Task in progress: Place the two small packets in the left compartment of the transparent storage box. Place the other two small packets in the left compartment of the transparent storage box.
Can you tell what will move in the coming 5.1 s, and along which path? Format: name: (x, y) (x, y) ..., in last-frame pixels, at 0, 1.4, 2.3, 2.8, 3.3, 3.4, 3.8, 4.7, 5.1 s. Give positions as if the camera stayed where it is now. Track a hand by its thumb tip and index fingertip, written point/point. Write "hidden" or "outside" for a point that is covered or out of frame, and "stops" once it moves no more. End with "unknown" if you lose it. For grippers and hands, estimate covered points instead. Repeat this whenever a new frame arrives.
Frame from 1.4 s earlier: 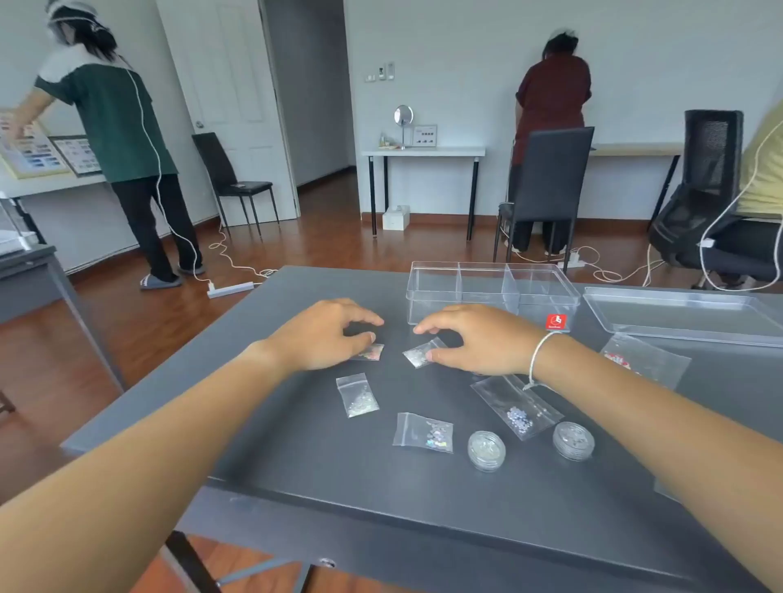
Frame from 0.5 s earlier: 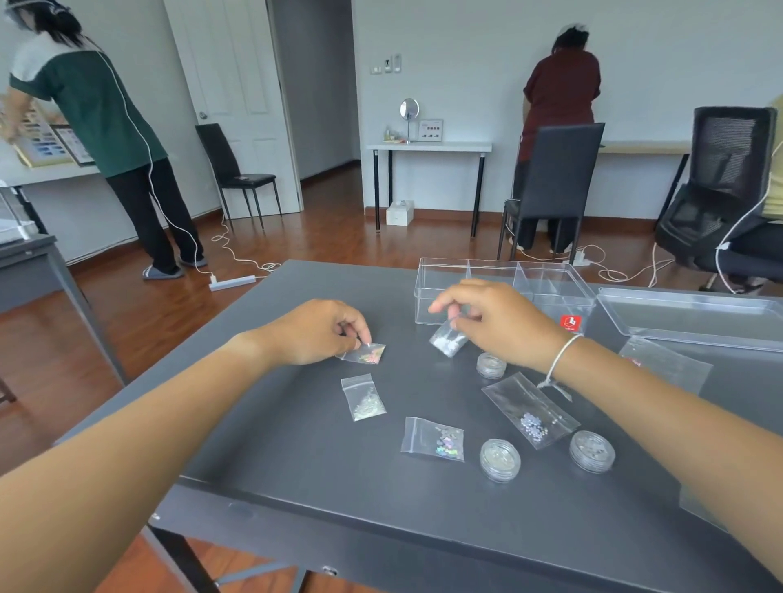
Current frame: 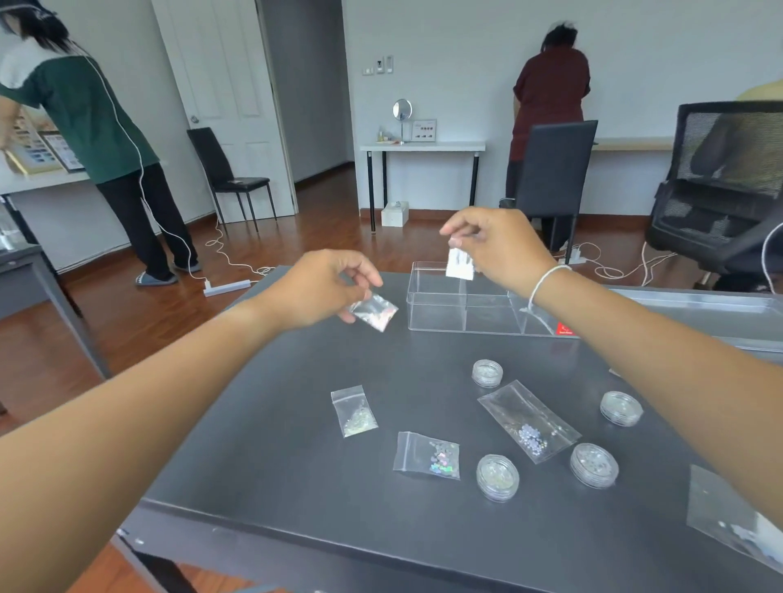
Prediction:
small packet of pink sequins: (374, 312) (428, 283) (433, 305) (437, 319) stops
small packet of white sequins: (460, 262) (446, 315) stops
small packet of pale green sequins: (354, 411) (354, 411) (354, 411) (357, 412) (356, 418) (356, 420) (355, 419) (344, 406) (361, 371)
small packet of multicolored sequins: (427, 455) (427, 455) (427, 455) (427, 455) (434, 457) (434, 457) (434, 456) (436, 456) (446, 421)
left hand: (363, 290)/(379, 288) (428, 261)/(437, 261) (388, 322)/(404, 315) (363, 402)/(367, 376) (361, 411)/(364, 394) (361, 410)/(363, 397) (359, 406)/(366, 398) (360, 375)/(364, 380) (372, 340)/(372, 346)
right hand: (456, 237)/(440, 234) (490, 273)/(472, 272) (418, 372)/(404, 368) (405, 471)/(375, 432) (408, 466)/(382, 429) (410, 464)/(387, 434) (410, 463)/(390, 431) (413, 461)/(371, 416) (427, 430)/(385, 372)

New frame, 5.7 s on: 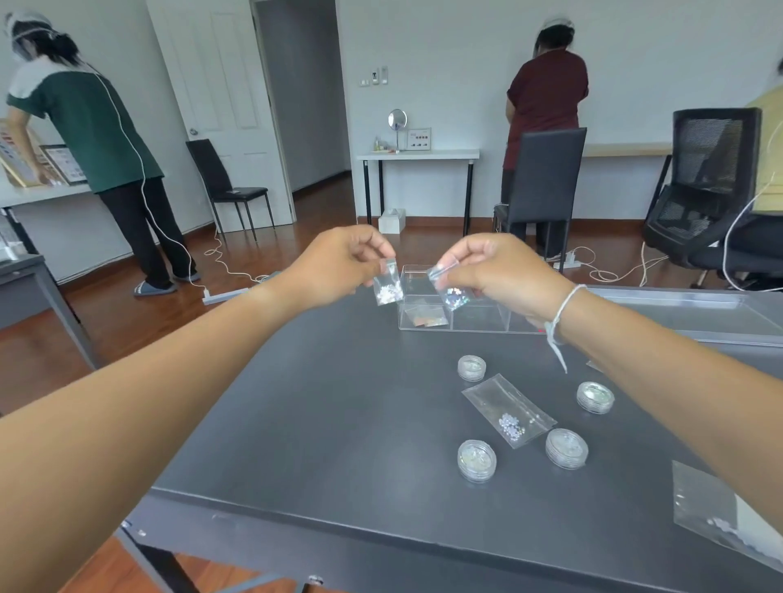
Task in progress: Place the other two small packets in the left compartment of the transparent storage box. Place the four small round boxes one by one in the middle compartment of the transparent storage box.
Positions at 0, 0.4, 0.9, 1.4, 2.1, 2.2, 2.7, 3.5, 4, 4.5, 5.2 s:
small packet of pale green sequins: (387, 284) (409, 259) (416, 301) hidden hidden hidden hidden hidden hidden hidden hidden
small packet of multicolored sequins: (450, 287) (454, 251) (452, 259) (434, 284) hidden hidden hidden hidden hidden hidden hidden
small round clear box: (471, 367) (471, 367) (471, 367) (471, 367) (471, 367) (471, 367) (471, 367) (479, 347) (485, 266) (470, 289) (461, 298)
small round clear box: (595, 397) (595, 397) (595, 397) (595, 397) (595, 397) (595, 397) (595, 397) (580, 381) (556, 298) (532, 274) (519, 276)
left hand: (387, 265)/(392, 259) (407, 245)/(413, 244) (413, 283)/(423, 283) (404, 273)/(415, 266) (449, 332)/(461, 324) (459, 351)/(473, 337) (477, 368)/(484, 347) (494, 350)/(497, 341) (493, 270)/(492, 260) (479, 291)/(474, 287) (469, 276)/(473, 268)
right hand: (435, 288)/(436, 276) (455, 234)/(446, 236) (463, 251)/(456, 241) (444, 272)/(438, 267) (488, 300)/(478, 301) (505, 321)/(496, 322) (578, 401)/(567, 383) (562, 391)/(548, 370) (543, 306)/(531, 288) (522, 282)/(512, 267) (509, 283)/(500, 269)

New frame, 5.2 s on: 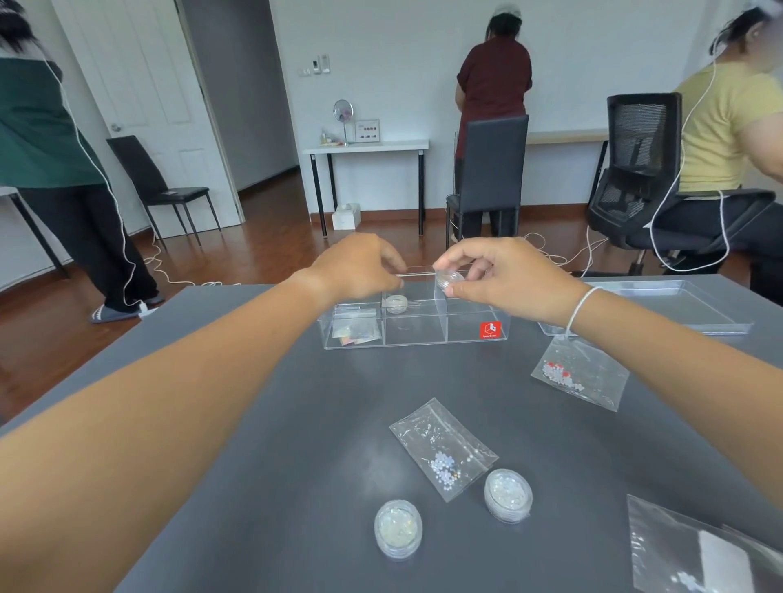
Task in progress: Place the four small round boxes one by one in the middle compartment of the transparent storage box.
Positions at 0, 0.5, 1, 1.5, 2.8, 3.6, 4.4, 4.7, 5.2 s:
small round clear box: (449, 280) (429, 280) (418, 297) (421, 306) stops
small round clear box: (398, 528) (398, 528) (398, 528) (398, 528) (398, 528) (384, 442) (402, 301) (403, 315) (399, 323)
small round clear box: (508, 495) (508, 495) (508, 495) (508, 495) (508, 495) (492, 434) (465, 277) (457, 277) (453, 280)
left hand: (401, 281)/(406, 271) (348, 299)/(348, 272) (341, 309)/(340, 283) (339, 309)/(340, 283) (405, 552)/(422, 488) (395, 460)/(410, 431) (410, 305)/(413, 297) (413, 324)/(414, 315) (407, 306)/(411, 295)
right hand: (441, 288)/(431, 272) (421, 289)/(415, 276) (415, 300)/(419, 297) (417, 298)/(418, 303) (482, 541)/(472, 503) (474, 457)/(456, 433) (455, 286)/(445, 266) (448, 287)/(439, 266) (442, 290)/(433, 267)

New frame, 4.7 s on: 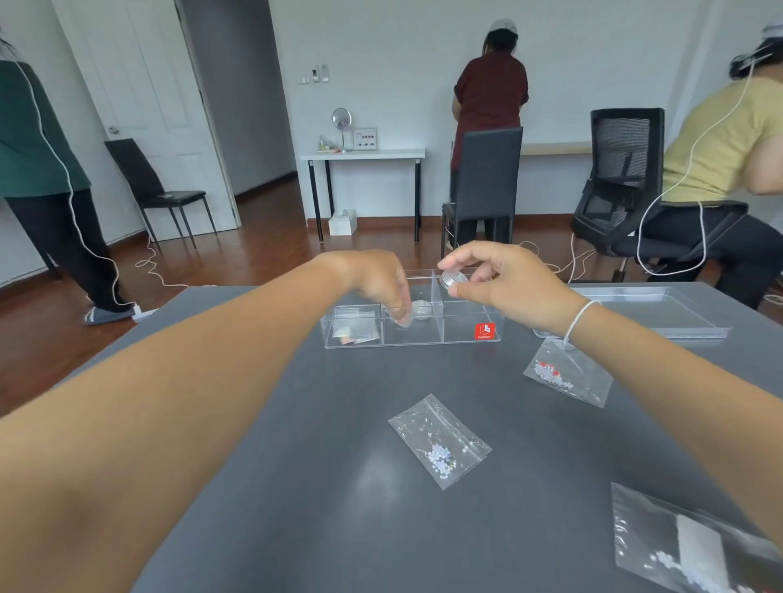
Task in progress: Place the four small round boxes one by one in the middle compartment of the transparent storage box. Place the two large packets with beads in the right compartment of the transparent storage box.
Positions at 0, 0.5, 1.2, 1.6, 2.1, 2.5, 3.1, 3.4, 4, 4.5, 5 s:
small round clear box: (454, 280) (450, 282) (421, 300) (420, 311) (424, 322) stops
large packet of blue-white beads: (439, 440) (439, 440) (439, 440) (439, 440) (439, 440) (439, 440) (439, 440) (439, 440) (441, 435) (423, 436) (423, 419)
large packet of red and white beads: (568, 372) (568, 372) (568, 372) (568, 372) (568, 372) (568, 372) (568, 372) (568, 372) (588, 383) (556, 340) (528, 262)
left hand: (411, 325)/(411, 317) (406, 307)/(409, 297) (338, 310)/(339, 288) (339, 311)/(337, 291) (340, 311)/(340, 291) (337, 313)/(335, 289) (420, 375)/(435, 351) (427, 429)/(454, 395) (426, 425)/(432, 402) (414, 395)/(420, 403) (415, 378)/(427, 380)
right hand: (445, 289)/(437, 269) (439, 292)/(431, 270) (412, 305)/(415, 295) (407, 318)/(413, 309) (407, 320)/(415, 310) (418, 299)/(423, 299) (520, 351)/(520, 347) (587, 377)/(520, 361) (570, 382)/(537, 369) (543, 317)/(548, 308) (536, 245)/(558, 244)

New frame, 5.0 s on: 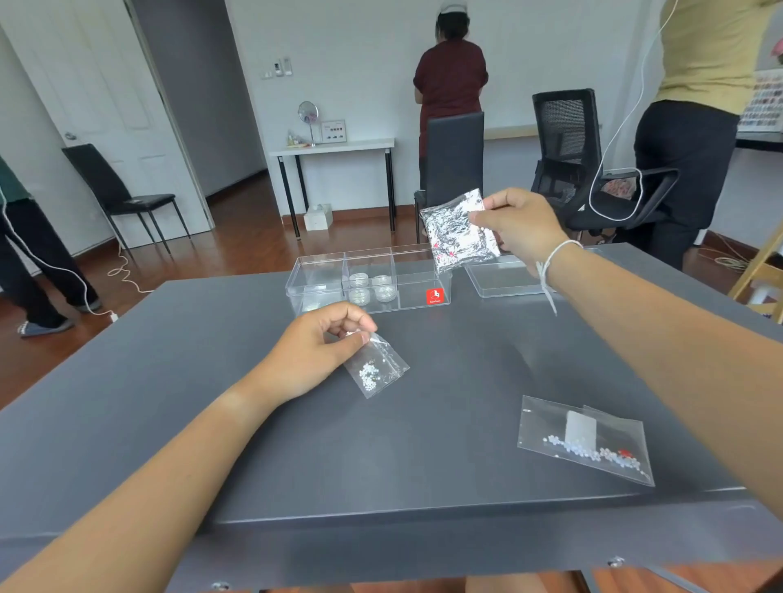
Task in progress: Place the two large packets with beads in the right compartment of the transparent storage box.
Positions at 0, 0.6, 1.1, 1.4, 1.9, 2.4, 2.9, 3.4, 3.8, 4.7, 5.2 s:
large packet of blue-white beads: (376, 364) (373, 343) (374, 344) (374, 343) (372, 343) (371, 257) (411, 242) (416, 274) stops
large packet of red and white beads: (459, 231) (422, 251) (418, 263) (419, 280) (419, 280) (422, 286) stops
large bead packet with white label: (585, 438) (585, 438) (585, 438) (585, 438) (585, 438) (585, 438) (585, 438) (585, 438) (585, 438) (585, 438) (571, 401)
left hand: (369, 334)/(377, 333) (360, 313)/(369, 304) (362, 313)/(369, 307) (362, 314)/(369, 307) (358, 314)/(368, 309) (358, 229)/(364, 221) (401, 217)/(412, 213) (408, 256)/(415, 246) (443, 264)/(454, 250) (597, 430)/(600, 400) (546, 392)/(550, 368)
right hand: (466, 216)/(480, 214) (435, 240)/(434, 236) (433, 246)/(424, 238) (423, 247)/(419, 254) (442, 255)/(433, 261) (466, 260)/(465, 257) (521, 290)/(513, 286) (527, 286)/(515, 289) (526, 287)/(515, 289) (532, 288)/(518, 291) (534, 290)/(519, 293)

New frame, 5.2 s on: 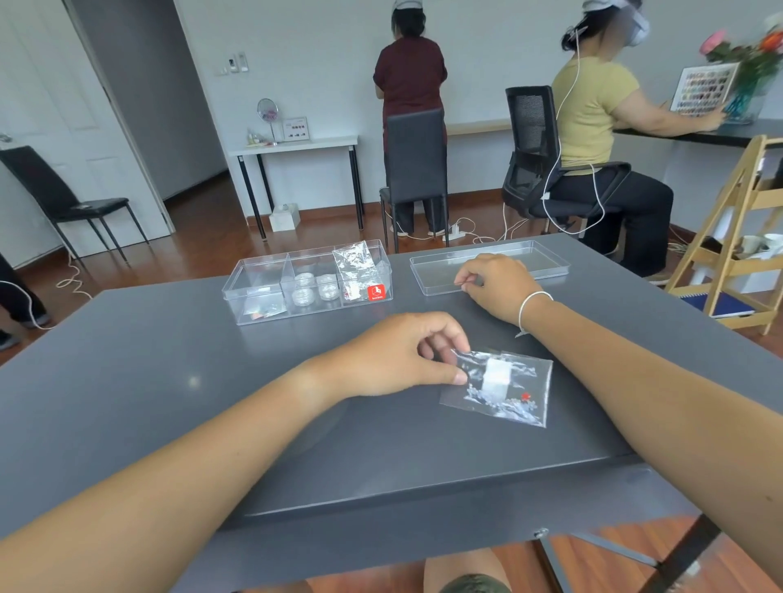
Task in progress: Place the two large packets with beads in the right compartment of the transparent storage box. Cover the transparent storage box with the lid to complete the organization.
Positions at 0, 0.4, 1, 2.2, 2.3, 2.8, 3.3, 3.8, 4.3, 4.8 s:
large bead packet with white label: (498, 385) (415, 300) (341, 232) (366, 282) stops
transparent storage box lid: (488, 265) (488, 265) (488, 265) (479, 263) (471, 259) (385, 145) (306, 148) (280, 175) (281, 198) (280, 210)
left hand: (469, 378)/(472, 356) (386, 286)/(392, 274) (329, 198)/(343, 200) (346, 241)/(358, 238) (341, 245)/(354, 241) (314, 235)/(319, 225) (288, 249)/(263, 218) (239, 244)/(218, 219) (234, 247)/(222, 225) (233, 265)/(206, 234)
right hand: (472, 281)/(459, 285) (469, 276)/(456, 280) (470, 280)/(458, 284) (459, 279)/(449, 283) (457, 272)/(445, 276) (416, 164)/(408, 156) (337, 162)/(340, 155) (325, 199)/(328, 192) (354, 185)/(340, 206) (361, 215)/(372, 201)

